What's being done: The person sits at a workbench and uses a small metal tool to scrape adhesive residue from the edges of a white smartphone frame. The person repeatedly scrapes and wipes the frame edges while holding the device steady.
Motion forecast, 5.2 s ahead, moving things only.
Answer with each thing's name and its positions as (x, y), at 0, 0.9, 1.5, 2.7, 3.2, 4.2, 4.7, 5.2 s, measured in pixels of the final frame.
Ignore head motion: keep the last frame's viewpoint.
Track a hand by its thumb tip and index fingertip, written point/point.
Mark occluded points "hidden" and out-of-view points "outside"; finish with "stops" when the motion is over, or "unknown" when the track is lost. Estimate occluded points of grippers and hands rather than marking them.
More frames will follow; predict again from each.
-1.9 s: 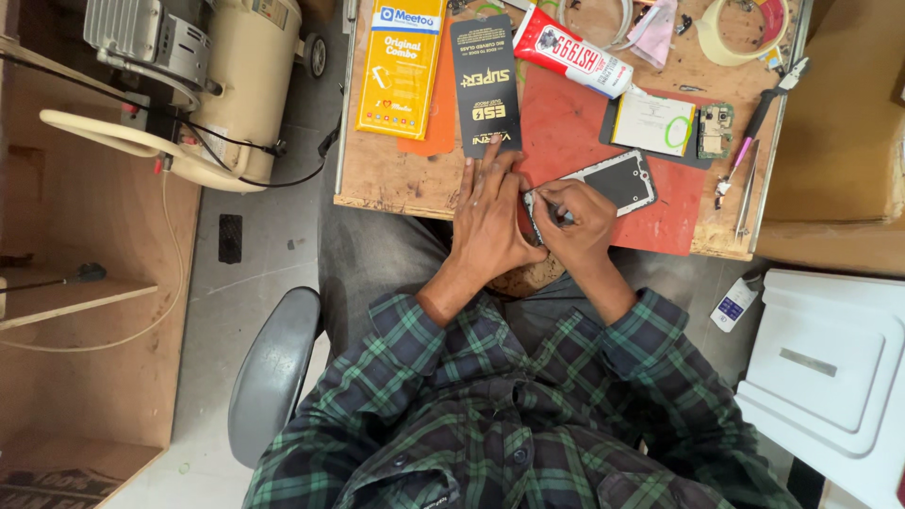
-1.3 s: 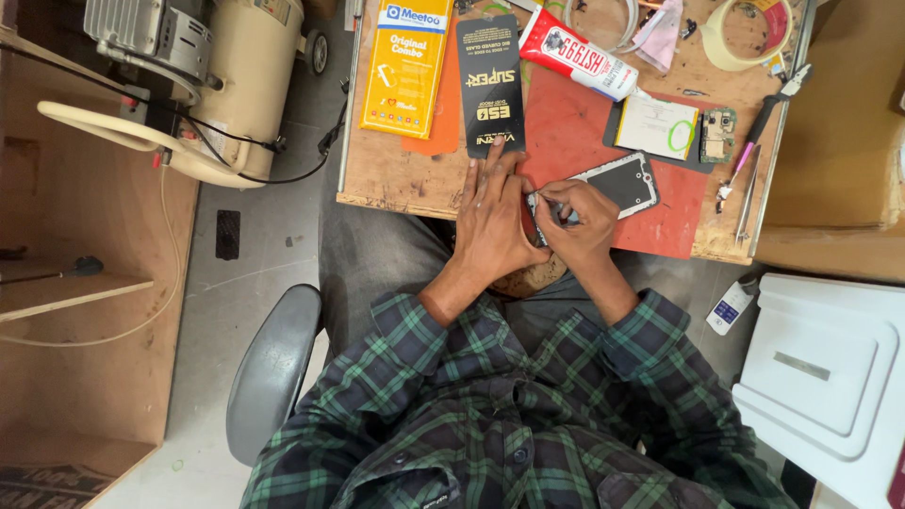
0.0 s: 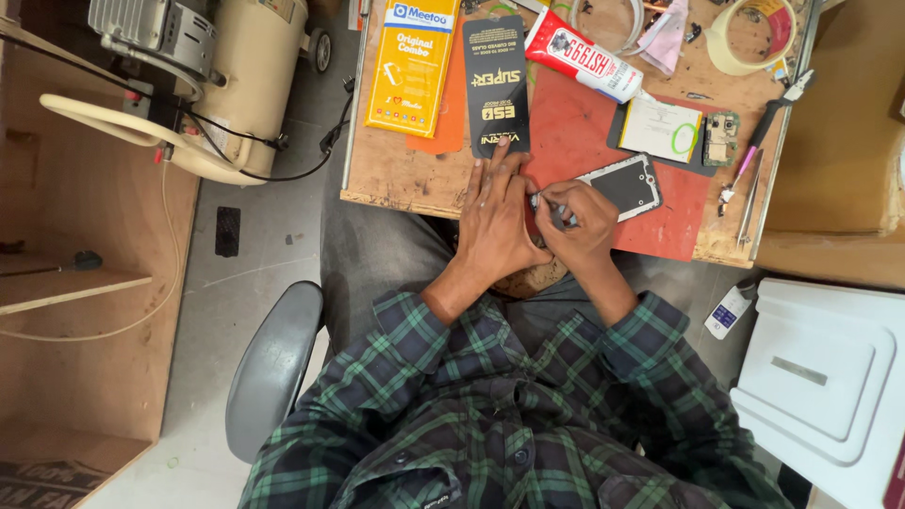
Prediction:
small metal scraping tool: (550, 199) (552, 197) (585, 182) (575, 182) (563, 194) (561, 199) (554, 200) (550, 201)
left hand: (547, 242)/(530, 187) (547, 238)/(528, 187) (532, 203)/(531, 193) (544, 184)/(529, 180) (548, 259)/(518, 179) (546, 245)/(529, 193) (549, 243)/(530, 192) (552, 237)/(531, 192)
right hand: (538, 198)/(549, 196) (541, 195)/(552, 194) (569, 181)/(581, 181) (562, 181)/(570, 178) (550, 191)/(555, 184) (549, 192)/(558, 188) (542, 195)/(552, 194) (539, 198)/(547, 196)

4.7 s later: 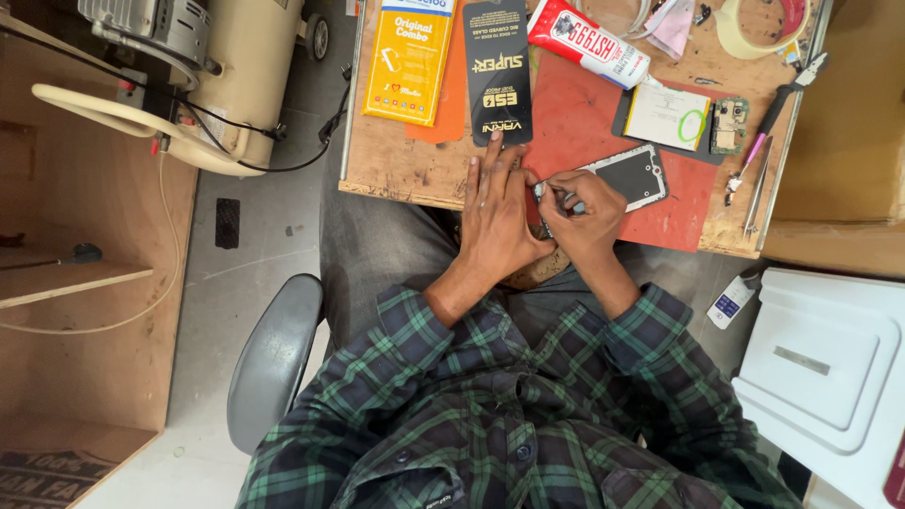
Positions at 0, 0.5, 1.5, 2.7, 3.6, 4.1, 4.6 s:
small metal scraping tool: (557, 189) (553, 190) (557, 192) (573, 182) (579, 189) (572, 200) (580, 196)
right hand: (545, 185)/(555, 183) (541, 188)/(550, 186) (549, 184)/(558, 184) (559, 176)/(567, 178) (570, 186)/(574, 180) (556, 193)/(563, 192) (561, 191)/(570, 198)

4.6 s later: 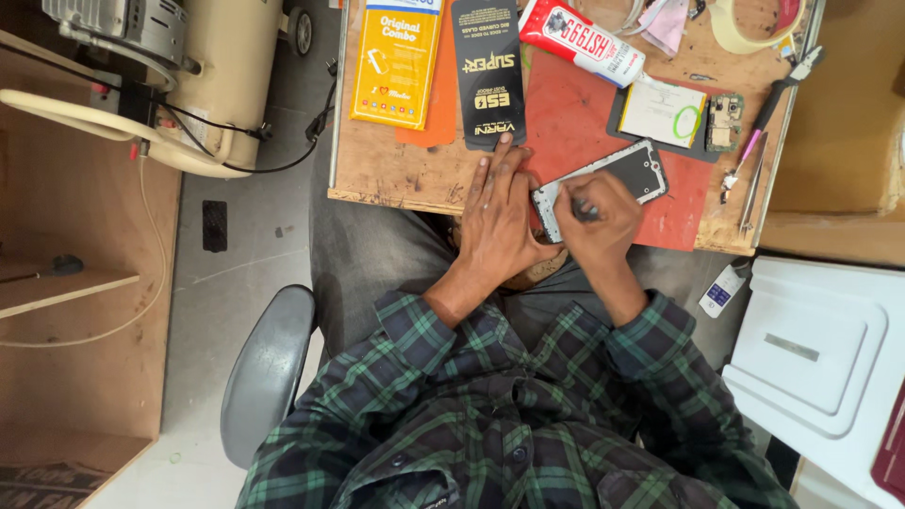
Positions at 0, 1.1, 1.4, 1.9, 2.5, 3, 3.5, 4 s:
right hand: (556, 190)/(565, 197) (561, 184)/(573, 188) (567, 177)/(574, 180) (570, 178)/(580, 179) (565, 179)/(575, 181) (561, 183)/(569, 188) (549, 187)/(560, 196) (557, 183)/(568, 184)

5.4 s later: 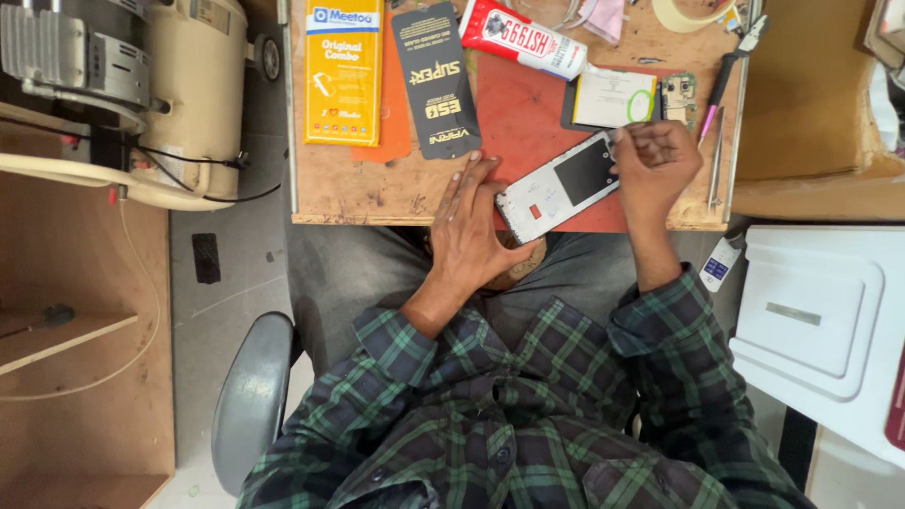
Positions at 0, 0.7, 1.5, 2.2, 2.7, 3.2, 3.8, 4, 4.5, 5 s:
small metal scraping tool: (631, 133) (547, 196) (531, 204) (528, 207) (528, 206) (525, 207) (551, 189) (573, 175) (576, 171) (555, 184)
left hand: (530, 237)/(504, 187) (530, 243)/(482, 168) (540, 241)/(498, 198) (537, 243)/(498, 197) (538, 238)/(498, 197) (531, 236)/(499, 197) (532, 245)/(500, 196) (533, 228)/(505, 177) (548, 499)/(549, 479) (537, 219)/(513, 173)
right hand: (621, 130)/(637, 131) (530, 196)/(532, 188) (517, 203)/(521, 196) (513, 208)/(515, 201) (516, 204)/(522, 196) (512, 201)/(521, 200) (541, 181)/(549, 183) (559, 172)/(567, 171) (561, 172)/(568, 172) (544, 185)/(549, 179)

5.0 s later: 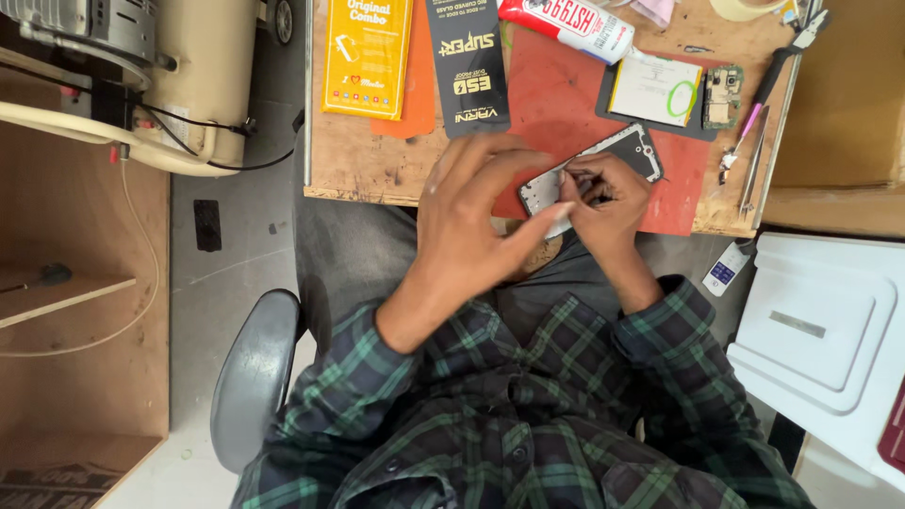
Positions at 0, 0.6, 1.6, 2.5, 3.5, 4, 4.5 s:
white smartphone frame: (590, 180) (589, 180) (588, 179) (588, 181) (560, 193) stops
small metal scraping tool: (577, 175) (561, 183) (592, 166) (587, 172) (670, 131) (631, 144) (615, 151)
left hand: (564, 212)/(544, 160) (547, 242)/(530, 181) (547, 239)/(531, 177) (545, 238)/(530, 178) (519, 257)/(496, 177) (539, 245)/(530, 178) (538, 244)/(532, 194)
right hand: (565, 175)/(572, 170) (553, 175)/(562, 174) (573, 157)/(582, 159) (587, 155)/(599, 169) (657, 137)/(658, 133) (621, 139)/(629, 139) (602, 144)/(608, 149)

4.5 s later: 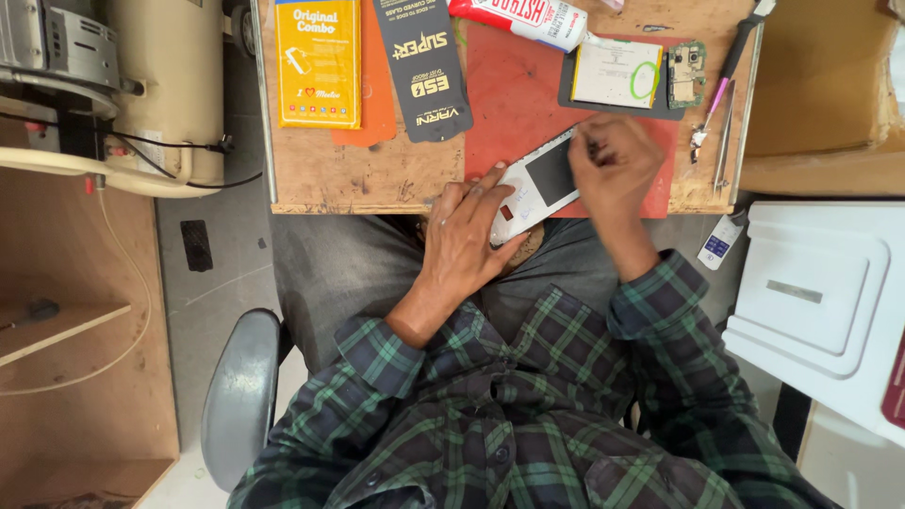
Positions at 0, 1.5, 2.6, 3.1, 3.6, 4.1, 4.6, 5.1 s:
small metal scraping tool: (588, 137) (583, 141) (565, 151) (576, 150) (591, 131) (555, 158) (592, 132) (598, 129)
left hand: (519, 238)/(508, 188) (518, 233)/(502, 195) (523, 231)/(498, 205) (519, 234)/(499, 205) (517, 232)/(497, 203) (516, 232)/(499, 191) (519, 232)/(499, 190) (516, 234)/(491, 209)
right hand: (575, 130)/(581, 135) (564, 137)/(574, 143) (553, 145)/(562, 146) (566, 142)/(576, 147) (567, 132)/(576, 138) (555, 139)/(564, 147) (579, 123)/(587, 134) (590, 124)/(600, 127)

